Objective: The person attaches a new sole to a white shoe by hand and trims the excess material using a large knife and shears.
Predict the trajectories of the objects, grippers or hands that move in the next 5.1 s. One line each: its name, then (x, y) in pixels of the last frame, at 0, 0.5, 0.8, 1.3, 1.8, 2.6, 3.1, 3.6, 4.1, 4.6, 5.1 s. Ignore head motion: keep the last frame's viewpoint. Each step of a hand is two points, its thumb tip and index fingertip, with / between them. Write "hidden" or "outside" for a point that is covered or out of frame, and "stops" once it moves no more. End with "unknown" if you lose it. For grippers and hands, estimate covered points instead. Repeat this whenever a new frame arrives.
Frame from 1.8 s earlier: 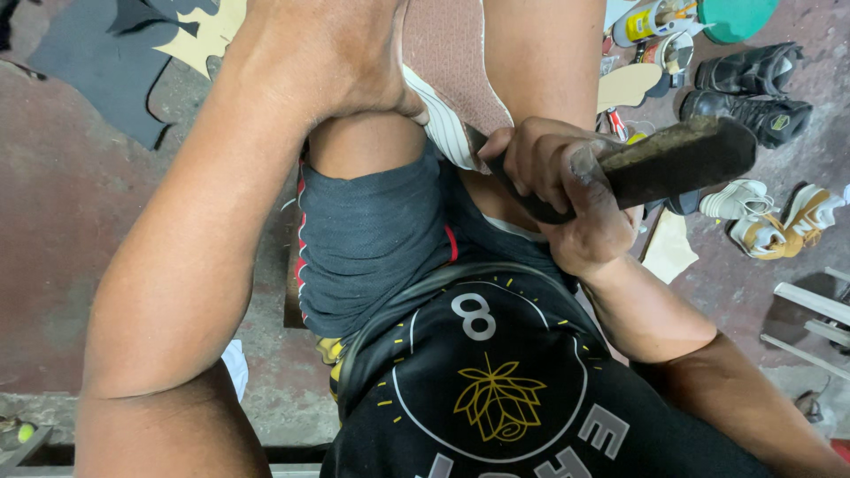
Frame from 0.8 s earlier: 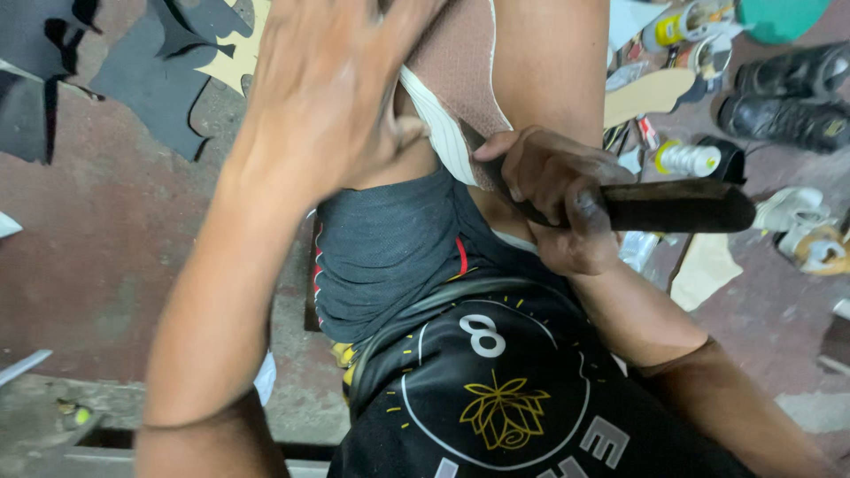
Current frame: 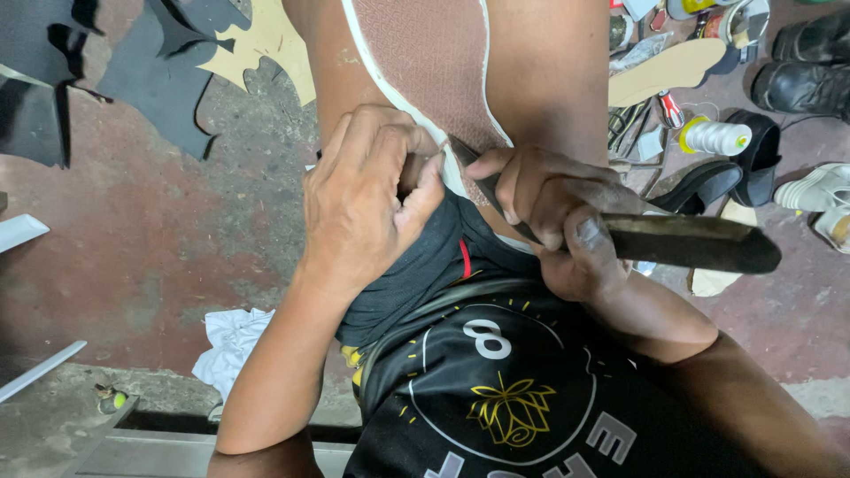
white sneaker with brown sole: (432, 60) (431, 73) (438, 78) (435, 77) (437, 84) (435, 69) (444, 58) (462, 54) (447, 26) (453, 47) (446, 54)
large curved knife: (614, 236) (595, 247) (675, 223) (627, 249) (587, 270) (655, 278) (655, 223) (728, 187) (703, 178) (696, 211) (661, 228)
left hand: (434, 160)/(416, 147) (441, 192)/(429, 184) (429, 196)/(417, 187) (425, 179)/(411, 176) (428, 181)/(413, 176) (416, 182)/(405, 172) (397, 154)/(429, 79) (437, 113)/outside (459, 138)/(486, 62) (452, 177)/(445, 163) (434, 180)/(432, 175)
right hand: (573, 217)/(560, 238) (575, 237)/(539, 247) (723, 214)/(611, 233) (607, 238)/(566, 256) (540, 230)/(536, 262) (647, 280)/(584, 279) (650, 201)/(590, 235) (744, 167)/(631, 203) (709, 161)/(625, 208) (699, 189)/(603, 231) (642, 204)/(578, 243)

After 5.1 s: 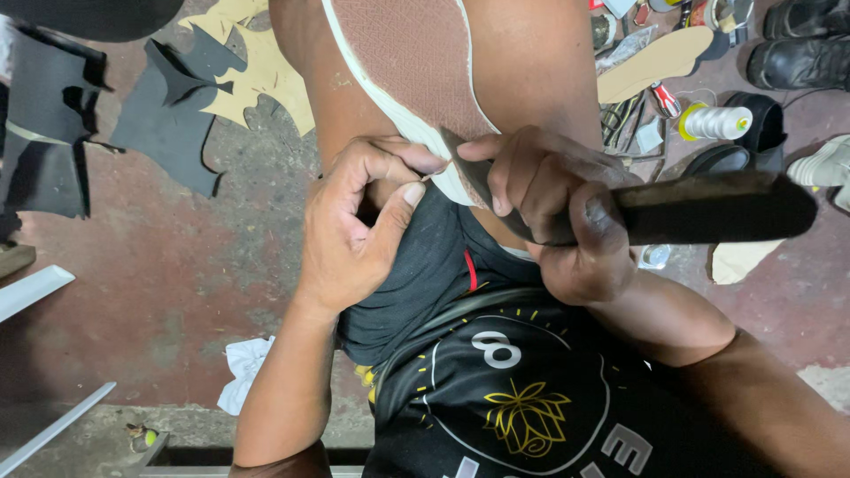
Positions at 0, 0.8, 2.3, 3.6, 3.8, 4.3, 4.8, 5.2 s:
white sneaker with brown sole: (409, 69) (433, 70) (453, 185) (433, 242) (413, 233) (425, 254) (447, 230) (430, 225)
large curved knife: (624, 215) (689, 180) (654, 218) (527, 125) (762, 120) (639, 152) (584, 128) (578, 116)
left hand: (413, 188)/(410, 183) (421, 222)/(438, 93) (354, 202)/(351, 87) (403, 202)/(388, 154) (372, 206)/(350, 168) (372, 197)/(355, 192) (403, 173)/(389, 166) (379, 168)/(373, 158)
right hand: (594, 193)/(553, 236) (683, 153)/(604, 219) (542, 259)/(515, 147) (503, 110)/(469, 146) (772, 79)/(663, 115) (646, 138)/(620, 142) (584, 124)/(575, 122) (568, 155)/(551, 155)

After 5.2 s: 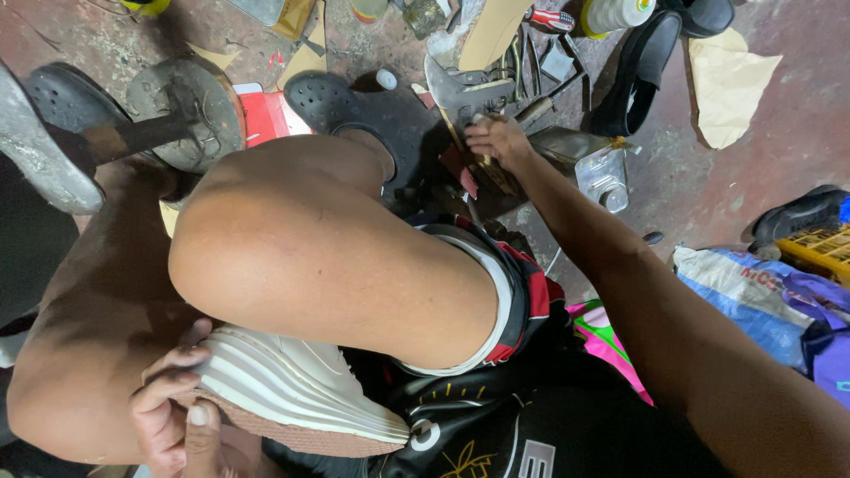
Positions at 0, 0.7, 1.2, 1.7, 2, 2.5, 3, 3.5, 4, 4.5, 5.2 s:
white sneaker with brown sole: (295, 392) (289, 388) (282, 380) (272, 378) (274, 364) (248, 370) (224, 397) (220, 442) (245, 424) (226, 447) (237, 430)
large metal shears: hidden hidden hidden hidden hidden hidden hidden (489, 94) (386, 291) (373, 364) (311, 368)
left hand: (201, 405)/(199, 388) (199, 401)/(200, 378) (196, 394)/(190, 373) (200, 389)/(180, 357) (240, 350)/(210, 312) (196, 384)/(185, 377) (176, 424)/(150, 410) (227, 427)/(146, 367) (201, 400)/(181, 374) (197, 441)/(189, 437) (206, 435)/(153, 424)
right hand: (479, 111)/(466, 117) (476, 100)/(473, 104) (500, 96)/(505, 61) (484, 94)/(488, 88) (482, 101)/(498, 86) (481, 110)/(493, 104) (497, 120)/(502, 106) (525, 125)/(523, 131) (448, 374)/(457, 335) (416, 435)/(441, 382) (363, 425)/(363, 378)

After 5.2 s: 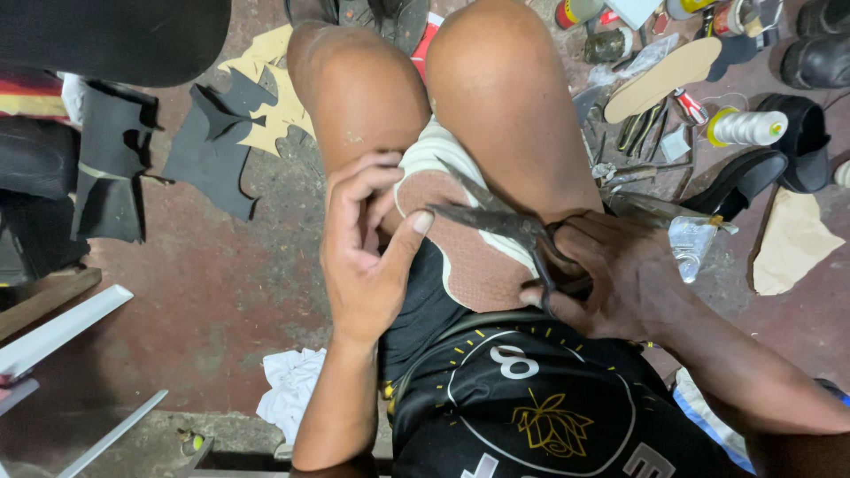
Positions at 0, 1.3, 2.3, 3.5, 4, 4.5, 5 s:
white sneaker with brown sole: (462, 226) (465, 228) (464, 228) (460, 227) (453, 219) (454, 212) (460, 195)
large metal shears: (511, 226) (504, 217) (506, 208) (508, 193) (503, 198) (507, 195) (523, 200)
left hand: (426, 217)/(398, 178) (441, 212)/(398, 152) (438, 217)/(405, 169) (443, 221)/(392, 164) (503, 238)/(389, 158) (500, 232)/(389, 158) (491, 238)/(409, 146)
right hand: (530, 296)/(561, 253) (514, 297)/(561, 264) (533, 285)/(572, 248) (556, 268)/(595, 234) (539, 270)/(574, 232) (550, 269)/(584, 233) (537, 282)/(578, 238)

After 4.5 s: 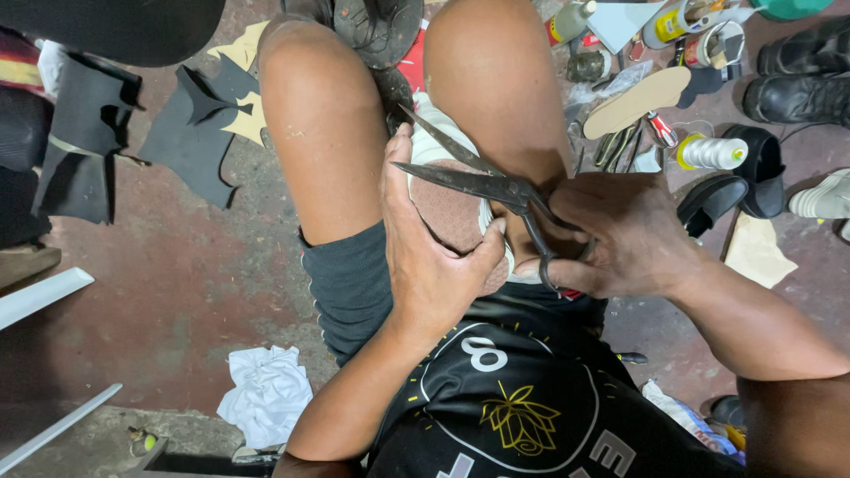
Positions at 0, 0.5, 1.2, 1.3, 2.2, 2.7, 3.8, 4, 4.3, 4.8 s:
white sneaker with brown sole: (452, 199) (458, 182) (467, 176) (471, 173) (469, 165) (460, 166) (449, 161) (447, 156) (443, 161) (423, 154)
large metal shears: (502, 190) (518, 194) (529, 196) (531, 195) (538, 181) (535, 184) (527, 181) (525, 176) stops
left hand: (495, 224)/(393, 140) (485, 228)/(414, 127) (483, 226)/(440, 115) (476, 226)/(445, 111) (469, 218)/(442, 110) (452, 217)/(439, 98) (434, 214)/(437, 92) (434, 211)/(434, 90) (424, 217)/(434, 92) (411, 214)/(443, 77)
right hand: (540, 264)/(574, 229) (528, 274)/(569, 233) (539, 269)/(593, 228) (538, 271)/(600, 230) (551, 254)/(598, 215) stops

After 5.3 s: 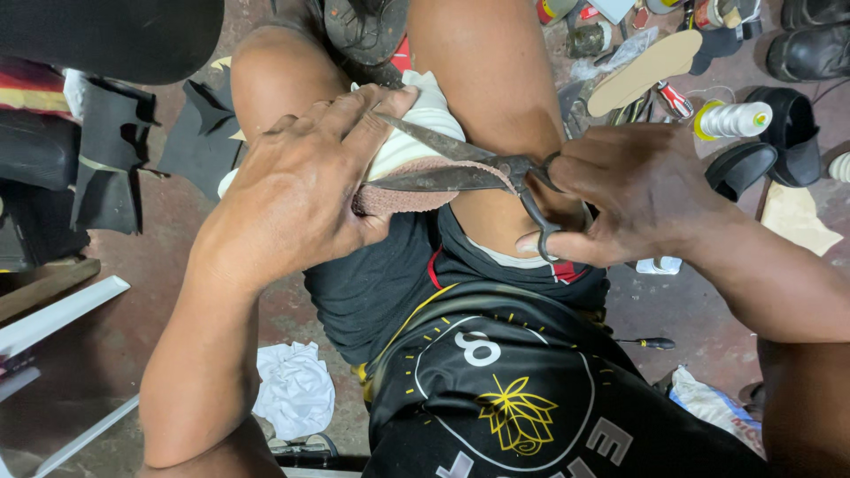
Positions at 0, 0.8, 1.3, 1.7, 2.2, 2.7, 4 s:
white sneaker with brown sole: (382, 157) (350, 170) (329, 176) (306, 165) (294, 156) stops
large metal shears: (497, 173) (499, 178) (489, 183) (491, 175) (485, 170) (485, 173) (478, 169)
left hand: (371, 211)/(400, 89) (439, 282)/(390, 274) (386, 210)/(399, 155) (394, 187)/(396, 153) (383, 180)/(387, 145) (391, 182)/(388, 145) (383, 188)/(364, 138)
right hand: (533, 243)/(583, 195) (534, 238)/(572, 200) (526, 243)/(565, 207) (519, 250)/(561, 211) (515, 252)/(552, 216) (515, 245)/(554, 198) (510, 242)/(559, 197)

